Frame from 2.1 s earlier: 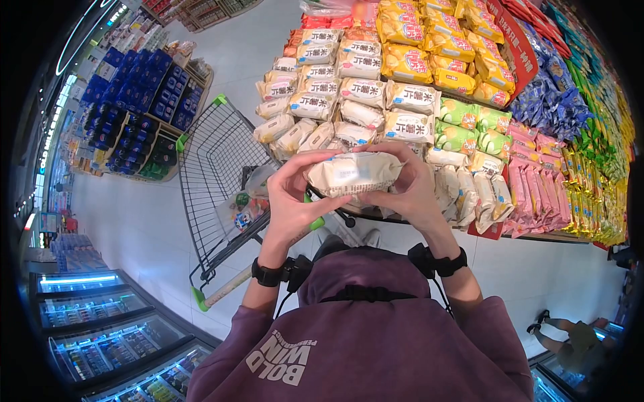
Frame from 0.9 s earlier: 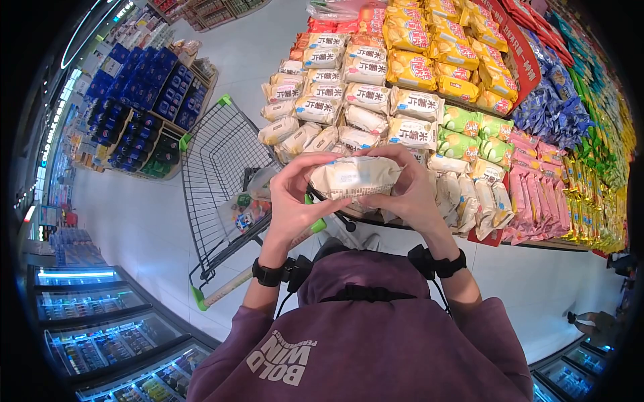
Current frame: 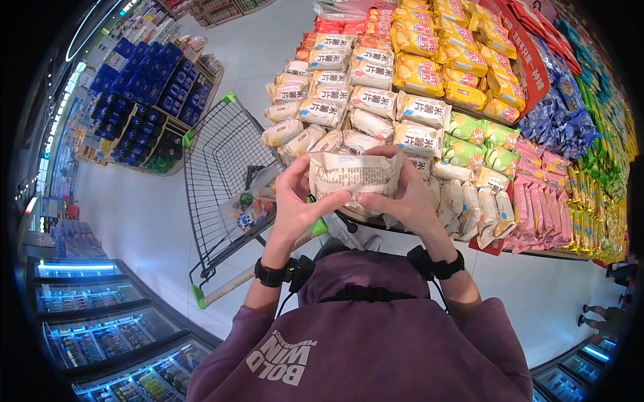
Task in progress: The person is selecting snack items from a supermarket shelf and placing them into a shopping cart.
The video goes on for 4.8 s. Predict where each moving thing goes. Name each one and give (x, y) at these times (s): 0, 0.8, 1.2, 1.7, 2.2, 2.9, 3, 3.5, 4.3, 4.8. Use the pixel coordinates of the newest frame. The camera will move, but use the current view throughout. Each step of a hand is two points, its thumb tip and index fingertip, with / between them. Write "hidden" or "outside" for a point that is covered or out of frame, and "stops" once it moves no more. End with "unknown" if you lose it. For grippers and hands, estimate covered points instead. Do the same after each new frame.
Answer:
cream rice chip packet: (355, 177) (297, 183) (255, 184) (215, 194) (229, 185) (212, 188) (212, 189) (229, 207) (237, 170) (254, 179)
left hand: (348, 197)/(334, 157) (299, 208)/(284, 169) (259, 208)/(245, 172) (221, 213)/(210, 186) (225, 199)/(228, 183) (216, 200)/(224, 178) (216, 201)/(224, 179) (231, 214)/(230, 191) (230, 177)/(237, 176) (257, 186)/(261, 185)
right hand: (361, 200)/(370, 157) (309, 202)/(305, 160) (267, 202)/(262, 163) (227, 212)/(226, 171) (219, 200)/(230, 166) (215, 187)/(225, 174) (215, 189)/(224, 176) (232, 220)/(225, 187) (237, 180)/(246, 160) (260, 185)/(264, 177)

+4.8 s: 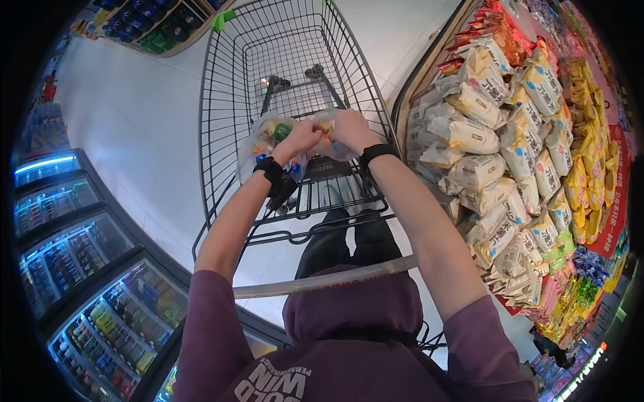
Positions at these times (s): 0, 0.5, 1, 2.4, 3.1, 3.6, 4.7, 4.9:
left hand: (323, 133)/(325, 133) (322, 158)/(320, 155) (331, 153)/(330, 149) (331, 163)/(332, 162) (339, 138)/(327, 137) (323, 140)/(317, 141) (320, 180)/(311, 178) (325, 199)/(321, 192)
right hand: (332, 137)/(339, 126) (319, 134)/(328, 131) (330, 134)/(327, 128) (337, 144)/(336, 142) (332, 129)/(331, 126) (338, 137)/(338, 132) (327, 170)/(329, 158) (333, 203)/(338, 192)

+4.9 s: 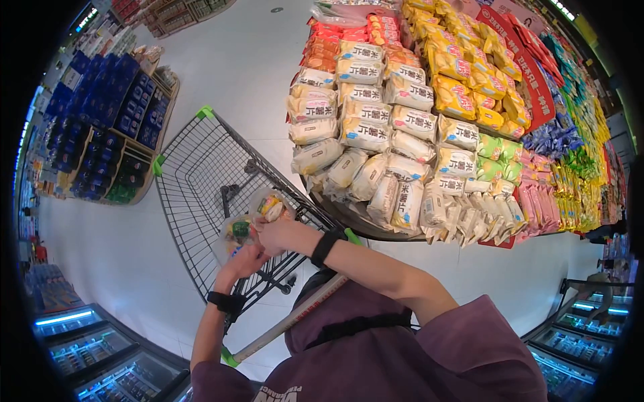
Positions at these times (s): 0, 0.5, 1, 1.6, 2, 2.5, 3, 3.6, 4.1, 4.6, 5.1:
wire shopping cart with green corners: (234, 208) (234, 208) (234, 208) (234, 208) (234, 208) (234, 208) (238, 213) (251, 221) (262, 238) (269, 265) (295, 284)
left hand: (269, 256)/(268, 253) (262, 246)/(263, 240) unknown
right hand: (270, 255)/(274, 247) (308, 264)/(307, 258) unknown

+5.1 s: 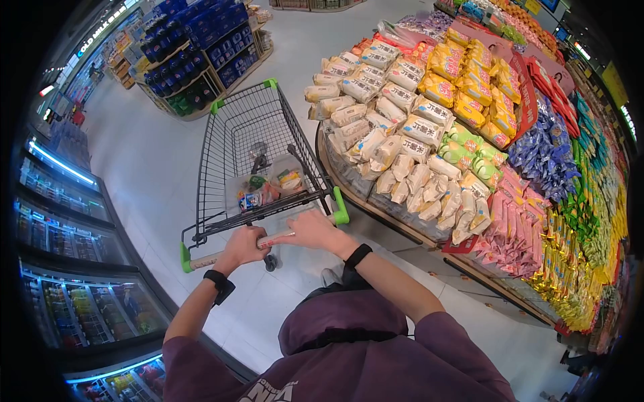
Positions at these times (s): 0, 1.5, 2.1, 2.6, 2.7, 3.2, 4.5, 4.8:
green cucumber chip packet: (486, 172) (486, 172) (480, 167) (489, 187) (478, 194) (483, 191) stops
wire shopping cart with green corners: (258, 166) (338, 166) stops
left hand: (267, 248)/(262, 240) (471, 227)/(475, 219) (485, 225)/(483, 219) (482, 191)/(472, 174) (485, 195)/(473, 175) (489, 206)/(486, 172) (480, 178)/(476, 162) (475, 180)/(473, 162)
right hand: (276, 245)/(299, 230) (490, 192)/(494, 179) (489, 181)/(490, 157) (499, 201)/(505, 172) (490, 209)/(499, 177) (497, 208)/(500, 181) (500, 186)/(497, 164) (509, 178)/(494, 166)

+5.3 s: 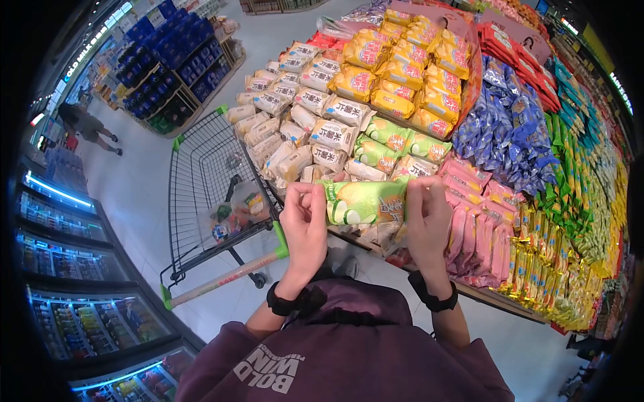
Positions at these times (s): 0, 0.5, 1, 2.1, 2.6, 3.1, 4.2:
green cucumber chip packet: (365, 202) (374, 193) (375, 186) (373, 199) (364, 192) (364, 190) (350, 179)
left hand: (318, 189)/(320, 196) (325, 189)/(327, 189) (332, 200)/(338, 204) (356, 210)/(352, 190) (335, 195)/(345, 184) (352, 209)/(347, 182) (356, 206)/(340, 176)
right hand: (411, 183)/(411, 191) (401, 186)/(398, 173) (414, 174)/(396, 177) (406, 173)/(404, 172) (373, 192)/(383, 172) (370, 198)/(382, 172) (363, 200)/(383, 167)

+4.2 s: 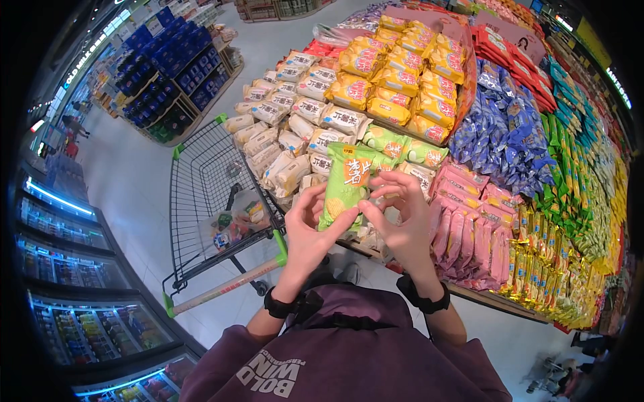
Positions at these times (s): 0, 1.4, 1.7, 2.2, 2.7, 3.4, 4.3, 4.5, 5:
green cucumber chip packet: (347, 187) (367, 191) (357, 190) (358, 187) (362, 198) (362, 197) (369, 182) (375, 185) (366, 190)
left hand: (353, 213)/(337, 184) (363, 224)/(345, 186) (355, 217)/(336, 185) (355, 214)/(341, 183) (364, 225)/(349, 189) (370, 234)/(347, 192) (355, 225)/(370, 215) (347, 223)/(360, 214) (363, 215)/(344, 186)
right hand: (361, 207)/(380, 174) (372, 205)/(380, 174) (370, 202)/(373, 177) (373, 197)/(376, 176) (366, 203)/(371, 177) (368, 197)/(366, 181) (381, 187)/(372, 187) (379, 191)/(377, 181) (371, 201)/(376, 180)

